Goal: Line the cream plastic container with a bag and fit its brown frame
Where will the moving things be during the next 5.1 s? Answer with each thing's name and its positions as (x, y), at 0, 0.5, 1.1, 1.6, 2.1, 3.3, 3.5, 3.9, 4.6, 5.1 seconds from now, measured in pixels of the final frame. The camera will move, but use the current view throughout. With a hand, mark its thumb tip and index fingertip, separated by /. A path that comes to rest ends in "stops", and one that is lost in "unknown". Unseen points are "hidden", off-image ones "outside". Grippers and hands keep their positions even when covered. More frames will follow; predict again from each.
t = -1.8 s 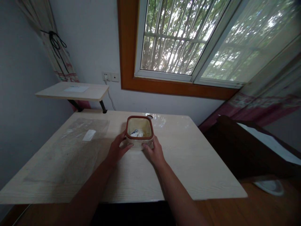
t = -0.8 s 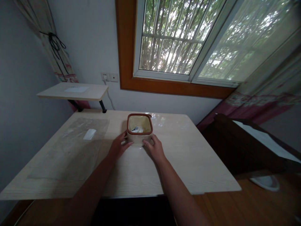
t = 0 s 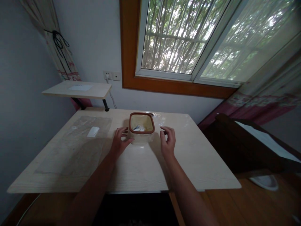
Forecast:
cream plastic container: (141, 128) (140, 128) (135, 129) (135, 129) (134, 129) (138, 129) stops
brown square frame: (142, 123) (141, 122) (138, 124) (138, 124) (138, 121) (172, 128) (172, 132) (169, 135) stops
clear plastic liner bag: (141, 124) (138, 123) (134, 124) (134, 123) (134, 123) (138, 126) stops
left hand: (132, 138)/(128, 128) (133, 138)/(127, 131) (136, 142)/(125, 122) (136, 143)/(124, 123) (136, 144)/(125, 122) stops
right hand: (162, 133)/(161, 128) (132, 132)/(134, 132) (127, 139)/(130, 139) (127, 137)/(129, 136) (130, 132)/(131, 132) (167, 137)/(166, 136) (167, 139)/(166, 138) (164, 142)/(163, 141) (179, 141)/(176, 138) (170, 142)/(168, 142)

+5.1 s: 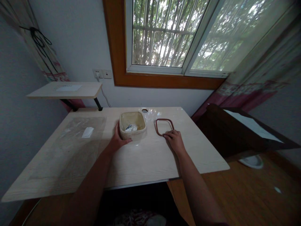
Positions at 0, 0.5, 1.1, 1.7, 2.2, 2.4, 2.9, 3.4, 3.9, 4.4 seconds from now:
left hand: (131, 141)/(119, 121) (131, 141)/(119, 121) (131, 141)/(119, 122) (131, 141)/(119, 121) (131, 141)/(119, 121) (131, 141)/(119, 121) (122, 138)/(114, 121) (121, 130)/(121, 125) (120, 131)/(121, 129) (117, 129)/(118, 128)
right hand: (165, 135)/(163, 135) (165, 134)/(163, 134) (166, 134)/(164, 133) (166, 133)/(164, 131) (165, 134)/(162, 131) (165, 133)/(163, 131) (160, 132)/(157, 130) (146, 130)/(144, 120) (145, 130)/(142, 126) (148, 127)/(147, 127)

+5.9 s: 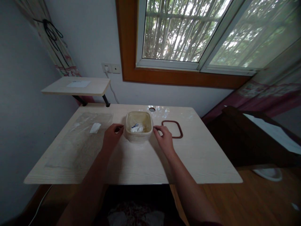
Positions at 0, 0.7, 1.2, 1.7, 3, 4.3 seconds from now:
left hand: (123, 128)/(123, 127) (125, 126)/(125, 117) (124, 131)/(124, 119) (127, 131)/(126, 118) (127, 131)/(126, 117) (125, 130)/(129, 129)
right hand: (155, 129)/(153, 128) (149, 133)/(150, 120) (151, 134)/(152, 121) (154, 132)/(153, 120) (154, 129)/(151, 120) (150, 132)/(147, 127)

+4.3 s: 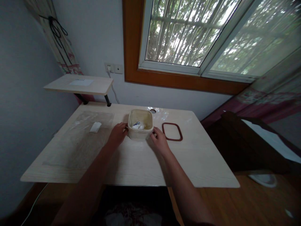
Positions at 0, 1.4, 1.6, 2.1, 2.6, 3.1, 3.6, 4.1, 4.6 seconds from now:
left hand: (126, 130)/(129, 129) (122, 122)/(122, 123) (122, 122)/(122, 122) (121, 127)/(120, 127) (127, 138)/(123, 126) (125, 133)/(124, 133) (123, 132)/(122, 132) (124, 131)/(122, 131) (126, 122)/(124, 124)
right hand: (151, 133)/(148, 128) (159, 127)/(157, 126) (159, 127)/(157, 126) (157, 132)/(156, 131) (149, 141)/(154, 132) (151, 139)/(150, 139) (154, 137)/(153, 137) (152, 135)/(151, 135) (150, 127)/(150, 127)

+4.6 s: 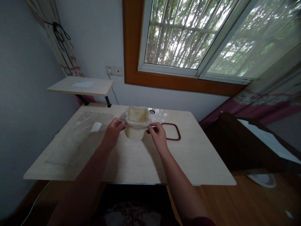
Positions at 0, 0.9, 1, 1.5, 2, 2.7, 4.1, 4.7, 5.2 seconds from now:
left hand: (126, 122)/(124, 123) (125, 128)/(123, 131) (124, 127)/(123, 130) (124, 126)/(123, 128) (117, 121)/(118, 125) (127, 118)/(124, 117) unknown
right hand: (149, 126)/(149, 126) (150, 130)/(150, 132) (151, 129)/(151, 131) (152, 128)/(152, 130) (157, 125)/(156, 125) (148, 124)/(148, 120) (145, 117)/(141, 112) stops

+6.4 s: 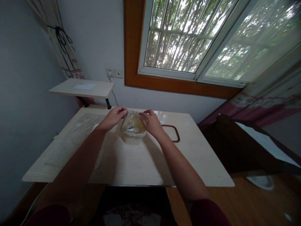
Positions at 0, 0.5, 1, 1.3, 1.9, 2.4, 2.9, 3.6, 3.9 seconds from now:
left hand: (129, 111)/(128, 114) (128, 119)/(127, 114) (126, 122)/(126, 117) (122, 119)/(125, 114) (120, 116)/(120, 112) (119, 121)/(117, 122) (122, 124)/(119, 127) (120, 121)/(117, 127) (121, 123)/(117, 128)
right hand: (144, 118)/(139, 114) (146, 125)/(145, 124) (146, 127)/(146, 127) (152, 121)/(152, 120) (155, 118)/(156, 118) (154, 120)/(153, 120) (151, 122)/(151, 126) (151, 123)/(152, 126) (151, 127)/(151, 130)

